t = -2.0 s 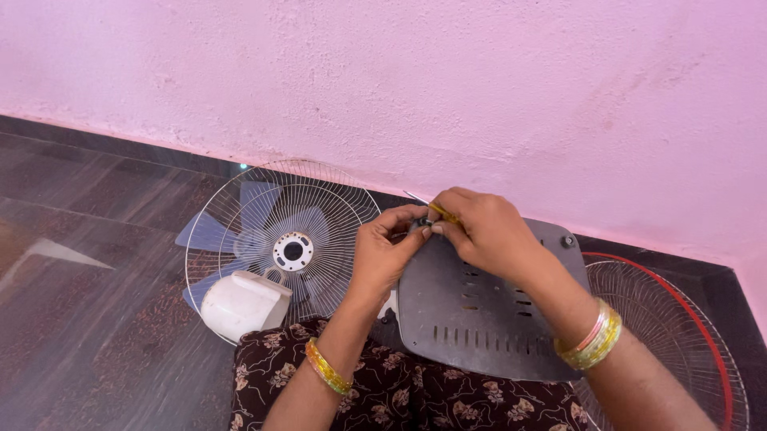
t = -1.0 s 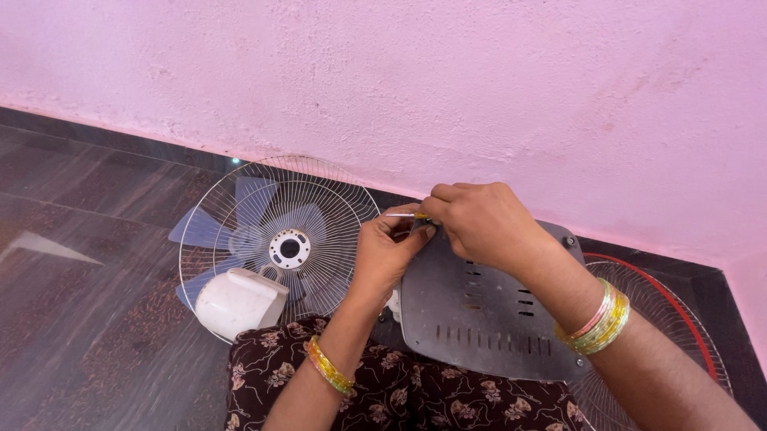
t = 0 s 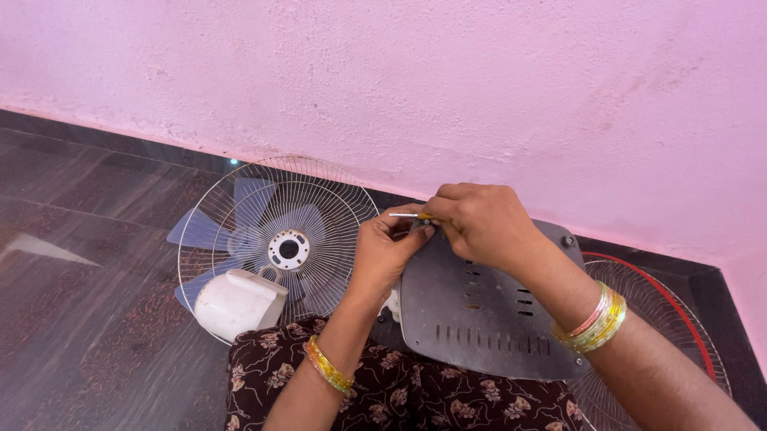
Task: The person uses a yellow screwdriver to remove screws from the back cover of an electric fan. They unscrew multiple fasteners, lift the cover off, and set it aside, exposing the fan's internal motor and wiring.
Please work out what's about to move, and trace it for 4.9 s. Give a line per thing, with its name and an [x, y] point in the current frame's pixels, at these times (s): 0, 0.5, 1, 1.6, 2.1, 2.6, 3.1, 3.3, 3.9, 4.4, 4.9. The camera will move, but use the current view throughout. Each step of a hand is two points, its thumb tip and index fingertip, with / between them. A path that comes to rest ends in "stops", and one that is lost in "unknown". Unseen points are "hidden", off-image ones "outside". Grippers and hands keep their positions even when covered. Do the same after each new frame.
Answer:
yellow screwdriver: [427, 217] [437, 204] [441, 195] [439, 198] [454, 203] [472, 202] [467, 202] [465, 202] [455, 206] [447, 210] [460, 194]
right hand: [443, 220]/[431, 213] [429, 214]/[433, 200] [432, 213]/[443, 207] [433, 217]/[442, 209] [491, 204]/[455, 192] [475, 216]/[459, 198] [474, 215]/[456, 199] [474, 213]/[455, 197] [464, 214]/[472, 211] [492, 215]/[457, 187] [478, 196]/[479, 183]

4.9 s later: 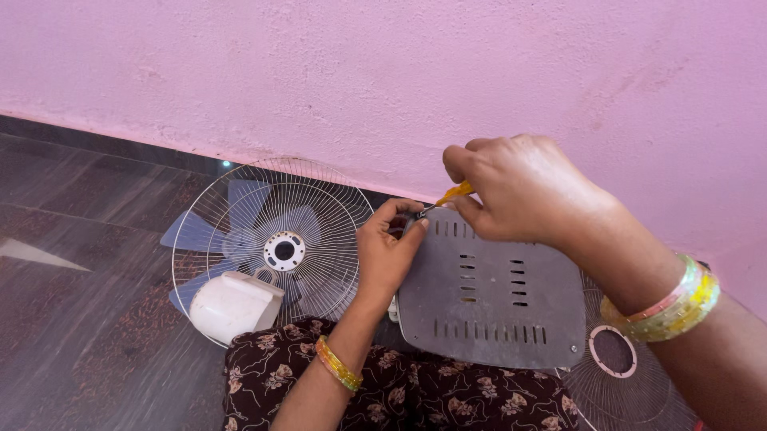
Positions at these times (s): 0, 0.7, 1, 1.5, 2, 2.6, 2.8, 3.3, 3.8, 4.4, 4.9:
yellow screwdriver: [454, 193] [450, 187] [440, 188] [441, 189] [440, 185] [440, 192] [447, 197] [440, 199] [449, 197] stops
right hand: [472, 194]/[473, 182] [473, 175]/[463, 161] [441, 169]/[469, 169] [438, 176]/[477, 168] [437, 176]/[470, 176] [456, 179]/[442, 181] [484, 194]/[453, 185] [471, 198]/[455, 193] [472, 187]/[462, 188] [469, 197]/[452, 195] [478, 189]/[462, 188]

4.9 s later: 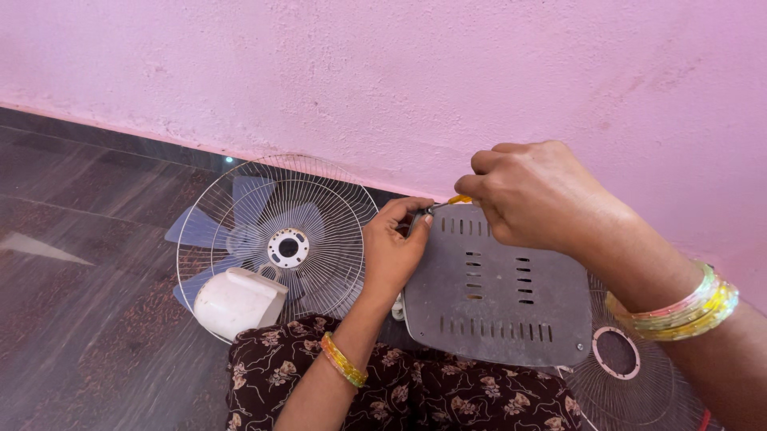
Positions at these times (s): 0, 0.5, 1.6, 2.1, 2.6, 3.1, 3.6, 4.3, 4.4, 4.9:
yellow screwdriver: [459, 199] [456, 201] [448, 201] [455, 198] [451, 206] [464, 204] [469, 206] [464, 213] stops
right hand: [486, 190]/[468, 189] [492, 196]/[475, 197] [464, 189]/[462, 184] [481, 195]/[456, 188] [483, 211]/[463, 196] [464, 197]/[462, 193] [481, 214]/[464, 199] [502, 215]/[472, 213] stops

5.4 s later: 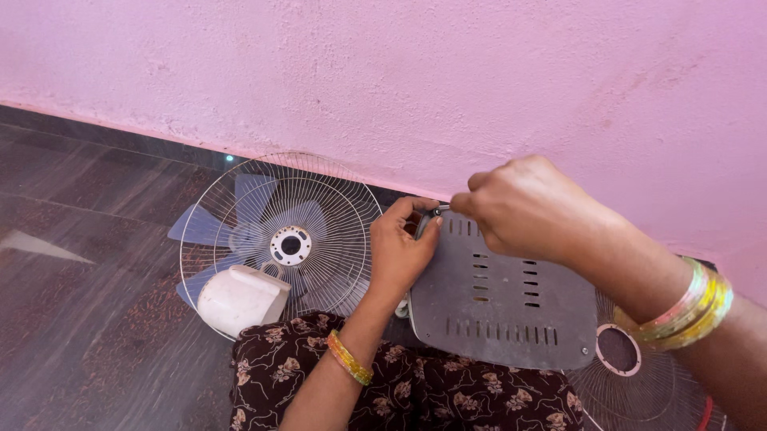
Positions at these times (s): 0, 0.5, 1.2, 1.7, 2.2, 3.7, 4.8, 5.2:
yellow screwdriver: [447, 208] [459, 207] [476, 205] [445, 209] [466, 206] [452, 210] [616, 231] [594, 313]
left hand: [438, 219]/[432, 205] [438, 217]/[432, 204] [436, 216]/[432, 202] [437, 217]/[433, 203] [439, 220]/[435, 204] [440, 219]/[438, 205] [432, 220]/[427, 191] [429, 254]/[414, 223]
right hand: [499, 205]/[473, 207] [489, 217]/[459, 201] [491, 216]/[470, 199] [467, 210]/[481, 201] [489, 201]/[475, 202] [490, 214]/[466, 204] [586, 236]/[593, 218] [573, 276]/[559, 261]

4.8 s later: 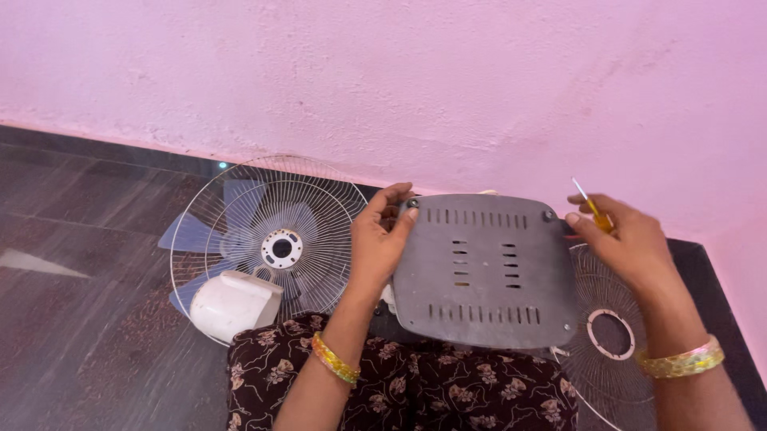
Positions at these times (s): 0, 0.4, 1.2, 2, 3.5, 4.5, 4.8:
yellow screwdriver: [597, 213] [581, 295] [574, 291] [608, 302] [552, 275] hidden hidden
white fan body with gray base cover: [485, 271] [483, 277] [476, 268] [506, 310] [514, 313] [502, 290] [504, 290]
left hand: [415, 214]/[409, 185] [413, 247]/[399, 218] [408, 269]/[441, 275] [425, 279]/[443, 290] [469, 277]/[465, 264] [445, 262]/[433, 256] [445, 263]/[437, 261]
right hand: [568, 220]/[575, 202] [559, 260]/[545, 246] [555, 256]/[541, 236] [586, 280]/[568, 247] [580, 288]/[526, 266] [560, 297]/[530, 286] [562, 303]/[533, 289]

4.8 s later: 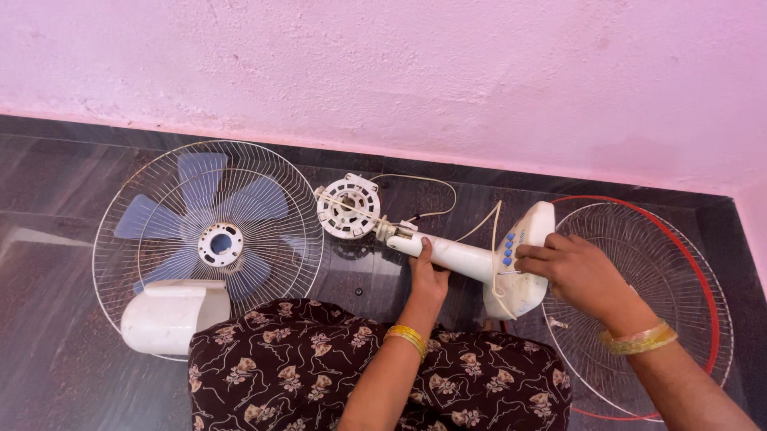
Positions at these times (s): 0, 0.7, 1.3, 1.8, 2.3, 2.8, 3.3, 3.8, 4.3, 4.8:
yellow screwdriver: hidden [541, 251] [581, 194] [611, 187] [591, 186] [567, 166] [519, 127] [507, 122] [511, 134] [510, 134]
white fan body with gray base cover: [488, 263] [480, 315] [528, 296] [551, 285] [530, 266] [508, 257] [450, 221] [430, 186] stops
black rubber foot with screw: hidden hidden hidden hidden hidden [363, 203] [316, 240] [385, 262] [356, 263] [356, 260]
left hand: [426, 239]/[419, 236] [415, 256]/[422, 260] [433, 273]/[453, 286] [376, 224]/[378, 218] [384, 213]/[387, 208] [377, 202]/[375, 195] [323, 248]/[315, 233] [393, 273]/[388, 259] [363, 276]/[363, 260] [361, 271]/[362, 255]
right hand: [548, 275]/[516, 263] [542, 272]/[501, 242] [570, 213]/[550, 187] [596, 208]/[578, 178] [580, 205]/[559, 179] [558, 187]/[546, 159] [505, 146]/[493, 123] [490, 136]/[484, 121] [491, 140]/[487, 126] [493, 141]/[488, 128]

